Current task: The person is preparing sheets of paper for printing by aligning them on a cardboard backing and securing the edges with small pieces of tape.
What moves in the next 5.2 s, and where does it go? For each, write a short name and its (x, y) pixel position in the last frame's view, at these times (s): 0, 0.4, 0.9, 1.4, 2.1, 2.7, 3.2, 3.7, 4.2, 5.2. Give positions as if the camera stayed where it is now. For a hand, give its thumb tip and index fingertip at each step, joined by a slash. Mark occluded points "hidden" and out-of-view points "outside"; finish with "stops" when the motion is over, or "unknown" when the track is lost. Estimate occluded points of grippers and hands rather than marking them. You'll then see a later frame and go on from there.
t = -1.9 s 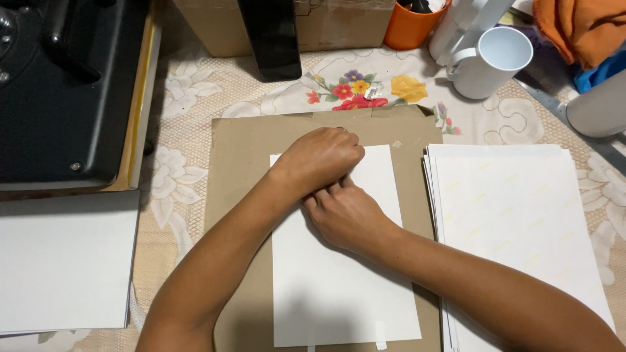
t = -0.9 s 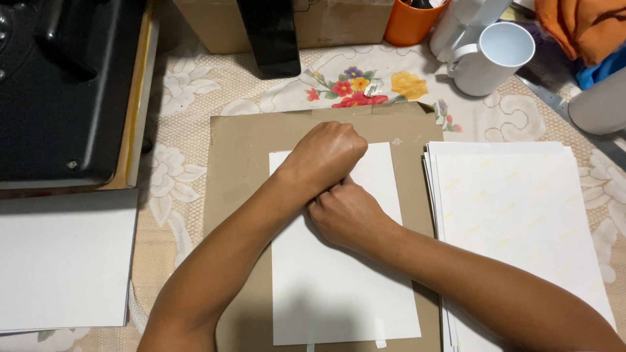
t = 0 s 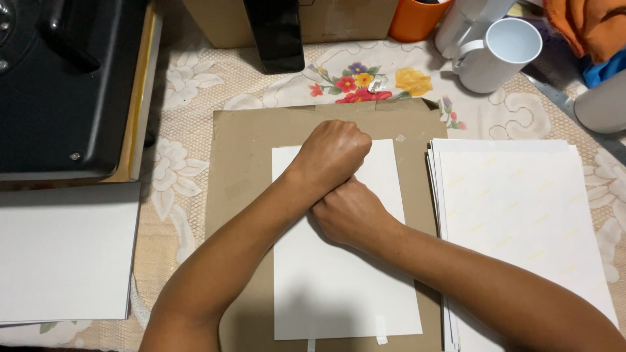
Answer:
left hand: (348, 140)/(346, 159) (349, 141)/(344, 158) (349, 150)/(339, 155) (349, 141)/(343, 158) (348, 138)/(342, 157) (346, 139)/(344, 158) (350, 145)/(341, 155) (350, 140)/(344, 157) (347, 153)/(339, 157) (353, 153)/(349, 153)
right hand: (319, 199)/(331, 202) (322, 201)/(330, 202) (321, 203)/(321, 191) (322, 202)/(329, 202) (321, 201)/(329, 202) (318, 198)/(329, 200) (320, 203)/(324, 193) (320, 203)/(329, 202) (319, 202)/(315, 186) (313, 204)/(314, 184)

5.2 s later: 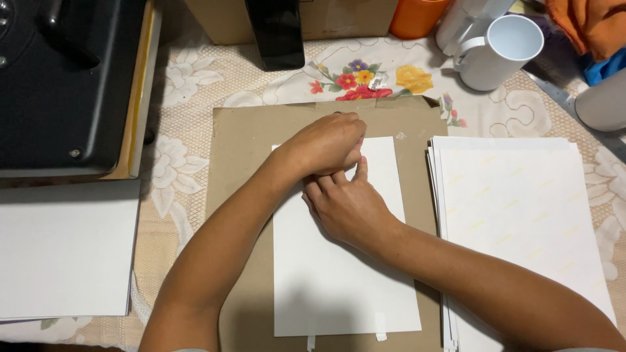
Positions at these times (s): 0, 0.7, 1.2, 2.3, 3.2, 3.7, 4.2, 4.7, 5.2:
small piece of white tape: hidden hidden hidden (358, 144) (358, 140) (359, 137) (360, 134) (355, 105) (370, 80)
left hand: (354, 150)/(349, 149) (356, 148)/(350, 149) (352, 142)/(350, 148) (355, 136)/(350, 142) (352, 131)/(351, 136) (352, 131)/(351, 133) (353, 128)/(352, 131) (346, 100)/(346, 102) (370, 64)/(365, 71)
right hand: (313, 200)/(315, 180) (314, 199)/(313, 179) (315, 200)/(314, 179) (312, 200)/(310, 174) (311, 199)/(311, 176) (312, 200)/(312, 176) (314, 201)/(312, 176) (313, 198)/(306, 168) (309, 195)/(305, 164)

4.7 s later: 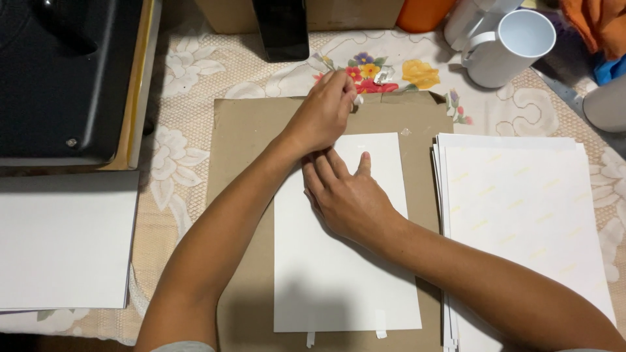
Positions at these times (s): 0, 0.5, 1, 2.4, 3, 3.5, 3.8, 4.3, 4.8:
white paper sheet with tape tabs: (343, 230) (343, 230) (343, 230) (388, 199) (374, 188) (371, 173) (384, 121) (341, 113) (318, 219)
small piece of white tape: (358, 100) (373, 74) (382, 78) hidden hidden hidden hidden hidden hidden
left hand: (349, 94)/(349, 96) (374, 57)/(369, 64) (366, 82)/(365, 90) outside/(262, 342) outside/(254, 336) outside/(244, 337) (231, 341)/(212, 301) (283, 323)/(272, 228) (256, 230)/(254, 188)
right hand: (313, 194)/(307, 164) (309, 190)/(306, 159) (311, 189)/(308, 158) (375, 159)/(396, 109) (359, 159)/(378, 119) (366, 123)/(378, 110) (401, 68)/(398, 68) (434, 217)/(443, 179) (446, 263)/(442, 221)

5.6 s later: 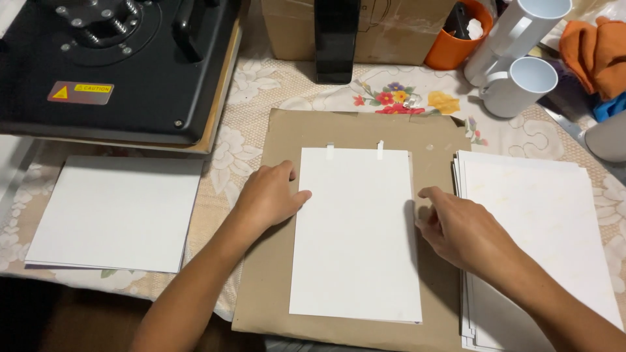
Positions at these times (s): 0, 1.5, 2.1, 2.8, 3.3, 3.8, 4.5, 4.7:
left hand: (303, 191)/(291, 177) (319, 151)/(319, 157) stops
right hand: (426, 229)/(420, 198) (328, 203)/(324, 178) stops

